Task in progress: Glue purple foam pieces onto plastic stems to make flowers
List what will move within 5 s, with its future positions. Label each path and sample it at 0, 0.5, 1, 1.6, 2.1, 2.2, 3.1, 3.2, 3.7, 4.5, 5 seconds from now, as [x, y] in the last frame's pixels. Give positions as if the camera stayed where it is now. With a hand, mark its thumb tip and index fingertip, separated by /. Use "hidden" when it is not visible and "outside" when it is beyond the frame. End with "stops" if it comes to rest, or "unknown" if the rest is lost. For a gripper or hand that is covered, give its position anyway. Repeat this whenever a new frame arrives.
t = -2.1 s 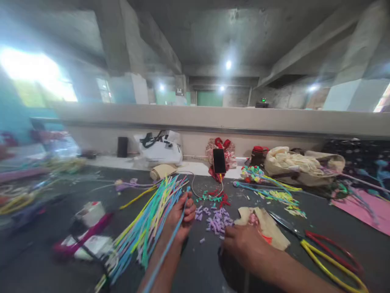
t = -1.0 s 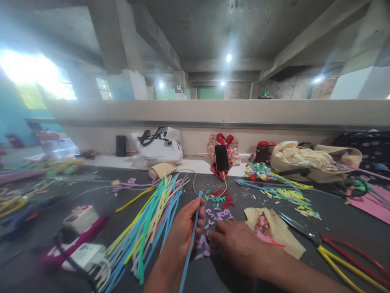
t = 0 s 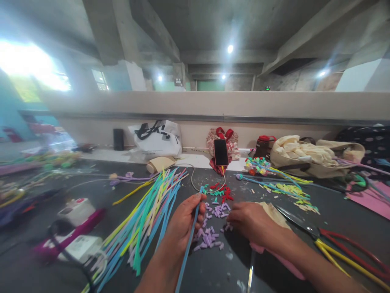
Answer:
blue pipe-cleaner stem: [190, 241] [197, 242] [213, 235] [207, 238] [204, 234] [208, 232] [208, 234] [209, 234] [205, 234] [203, 241] [200, 240]
left hand: [201, 197]/[204, 199] [209, 200]/[211, 204] [226, 212]/[222, 218] [219, 206]/[218, 223] [213, 201]/[210, 211] [218, 204]/[216, 219] [218, 203]/[220, 217] [220, 204]/[222, 217] [213, 198]/[215, 213] [215, 201]/[209, 215] [212, 200]/[206, 213]
right hand: [233, 221]/[231, 225] [224, 224]/[222, 227] [228, 216]/[224, 214] [229, 218]/[223, 217] [234, 210]/[227, 212] [231, 210]/[225, 210] [228, 221]/[220, 222] [228, 219]/[220, 219] [237, 202]/[232, 200] [248, 190]/[242, 186] [254, 184]/[249, 177]

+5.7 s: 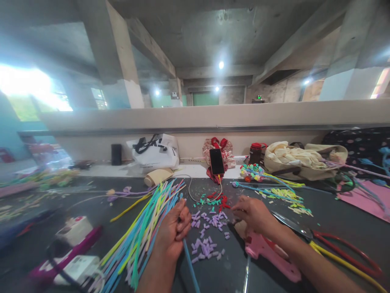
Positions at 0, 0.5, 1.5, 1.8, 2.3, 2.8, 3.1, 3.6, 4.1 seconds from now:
blue pipe-cleaner stem: [185, 244] [198, 253] [198, 252] [195, 250] [200, 249] [179, 241] [178, 242] [197, 252] [196, 254]
left hand: [187, 200]/[184, 213] [211, 212]/[210, 229] [211, 210]/[206, 222] [204, 207]/[198, 222] [208, 211]/[202, 232] [170, 202]/[173, 203] [167, 202]/[169, 202] [208, 211]/[201, 229] [207, 210]/[200, 225]
right hand: [234, 213]/[231, 217] [229, 214]/[225, 218] [234, 200]/[233, 202] [244, 191]/[238, 189] [219, 236]/[215, 244] [236, 222]/[236, 231] [241, 221]/[229, 217] [228, 216]/[224, 219] [220, 209]/[216, 212]

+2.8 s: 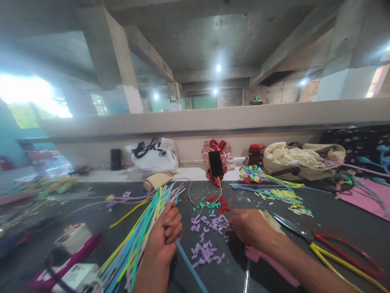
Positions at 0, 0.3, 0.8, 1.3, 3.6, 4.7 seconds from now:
blue pipe-cleaner stem: [179, 246] [177, 247] [197, 256] [196, 259] [192, 265] [192, 259]
pink hot glue gun: [267, 259] [267, 259] [267, 259] [267, 259] [256, 245] [263, 252]
left hand: [170, 206]/[172, 207] [167, 206]/[168, 207] [208, 214]/[201, 233] [206, 213]/[200, 229] [195, 209]/[190, 227] [191, 206]/[187, 218]
right hand: [237, 224]/[237, 234] [242, 223]/[229, 220] [227, 219]/[223, 222] [219, 212]/[216, 215] [253, 254]/[237, 229] unknown

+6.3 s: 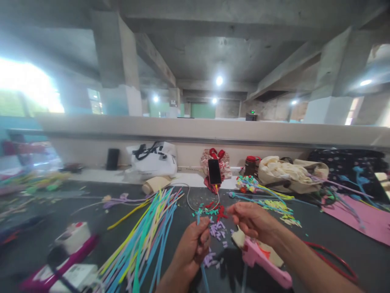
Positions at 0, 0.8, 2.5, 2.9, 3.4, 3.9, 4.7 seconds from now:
left hand: [212, 220]/[205, 237] [217, 220]/[211, 241] [208, 216]/[208, 232] [213, 219]/[212, 235] [219, 224]/[219, 239] [215, 221]/[218, 234] [210, 219]/[210, 233]
right hand: [234, 207]/[229, 214] [219, 231]/[221, 234] [219, 278]/[218, 283] [213, 222]/[215, 228] [219, 229]/[221, 234] [219, 223]/[220, 230] [225, 240]/[214, 234]

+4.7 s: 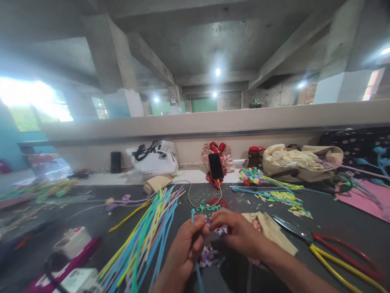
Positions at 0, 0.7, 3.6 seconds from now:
blue pipe-cleaner stem: [196, 255] [202, 252] [211, 229]
left hand: [206, 217]/[206, 232] [213, 220]/[213, 235] [226, 228]/[223, 231]
right hand: [223, 238]/[211, 233] [281, 263]/[277, 253] unknown

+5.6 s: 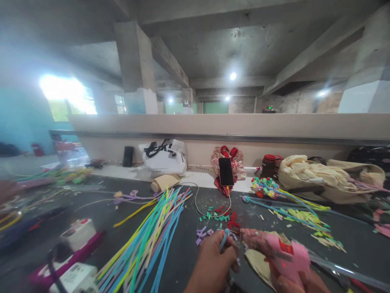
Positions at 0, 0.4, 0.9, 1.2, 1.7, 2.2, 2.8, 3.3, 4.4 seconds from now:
blue pipe-cleaner stem: [223, 243] [223, 242] [214, 237] [215, 238] [222, 245] [217, 256] [216, 242] stops
left hand: [233, 255]/[235, 254] [234, 256]/[235, 255] [230, 235]/[227, 251] [231, 236]/[228, 253] [235, 243]/[235, 272] [229, 234]/[236, 258] [239, 247]/[232, 249] [236, 236]/[233, 258] [237, 239]/[234, 255]

